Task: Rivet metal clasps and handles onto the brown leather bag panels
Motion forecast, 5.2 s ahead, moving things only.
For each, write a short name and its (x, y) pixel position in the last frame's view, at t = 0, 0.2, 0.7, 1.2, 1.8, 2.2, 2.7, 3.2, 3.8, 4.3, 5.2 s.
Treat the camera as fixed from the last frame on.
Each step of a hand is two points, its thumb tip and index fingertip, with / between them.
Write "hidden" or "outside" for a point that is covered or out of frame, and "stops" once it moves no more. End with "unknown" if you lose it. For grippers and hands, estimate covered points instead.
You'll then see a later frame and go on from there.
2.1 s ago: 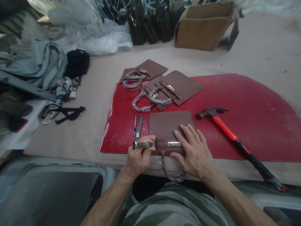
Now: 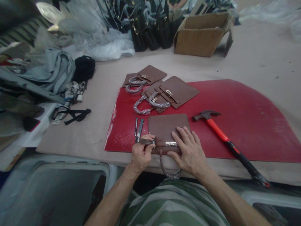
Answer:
metal two-prong punch tool: (146, 142) (146, 141) (143, 140) (146, 142) (146, 140) (150, 142) (152, 141) (154, 139) (157, 136) (157, 137) (154, 139)
orange and black claw hammer: (228, 142) (228, 142) (228, 142) (228, 142) (228, 142) (228, 142) (228, 142) (228, 139) (240, 143) (226, 162) (225, 145)
left hand: (152, 143)/(153, 141) (152, 143)/(153, 142) (151, 142)/(152, 141) (153, 144)/(154, 142) (154, 144)/(156, 143) (155, 145)/(157, 143) (156, 144)/(158, 143) stops

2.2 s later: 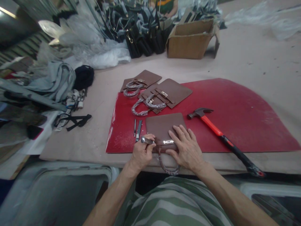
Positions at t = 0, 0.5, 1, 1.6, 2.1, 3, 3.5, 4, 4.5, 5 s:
metal two-prong punch tool: (148, 141) (150, 140) (151, 138) (154, 135) (154, 136) (152, 138) (150, 143) (135, 138) (170, 133) (174, 134)
orange and black claw hammer: (222, 136) (222, 136) (221, 134) (226, 133) (209, 148) (216, 138) (221, 146) stops
left hand: (153, 143)/(154, 141) (153, 143)/(156, 141) (154, 143)/(157, 140) (154, 143)/(157, 141) (154, 143)/(158, 142) (154, 143)/(157, 140) (154, 145)/(156, 143) (148, 141)/(148, 139) (177, 139)/(179, 137) (181, 139)/(183, 137)
right hand: (168, 148)/(169, 132) (168, 149)/(169, 132) (218, 133)/(220, 131) (214, 135)/(222, 149) (205, 154)/(209, 162) (209, 138)/(216, 146) (182, 149)/(186, 133) (178, 154)/(185, 135) stops

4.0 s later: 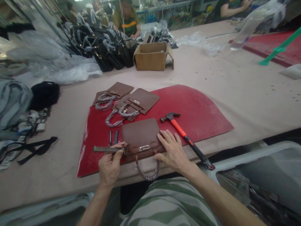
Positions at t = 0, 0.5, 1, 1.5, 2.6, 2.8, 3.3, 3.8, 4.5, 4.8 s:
metal two-prong punch tool: (108, 149) (143, 137) (148, 136) (150, 136) (152, 139) (154, 140) (156, 138) stops
orange and black claw hammer: (186, 137) (186, 137) (186, 137) (186, 137) (186, 137) (186, 139) (191, 137) (254, 139) (201, 133) (188, 133)
left hand: (122, 149)/(123, 147) (150, 141)/(151, 138) (153, 140)/(155, 137) (155, 141)/(157, 138) (156, 143)/(158, 140) (157, 143)/(159, 140) (159, 143)/(161, 140) (159, 143)/(161, 142) stops
right hand: (154, 155)/(158, 135) (154, 157)/(159, 134) (154, 156)/(159, 134) (154, 156)/(159, 134) (186, 145)/(186, 138) (187, 144)/(187, 141) (187, 131)/(191, 142) (220, 145)/(222, 156) (194, 132)/(201, 141) (172, 141)/(172, 131)

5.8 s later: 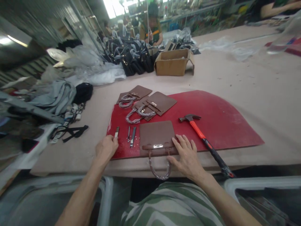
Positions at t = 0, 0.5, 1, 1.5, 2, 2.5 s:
left hand: (116, 138)/(113, 142) (148, 149)/(150, 148) (149, 150)/(151, 151) (142, 152)/(150, 154) stops
right hand: (170, 155)/(173, 139) (175, 145)/(171, 141) (167, 148)/(166, 148) (167, 148)/(166, 149) (165, 148)/(165, 148) (165, 149)/(163, 150)

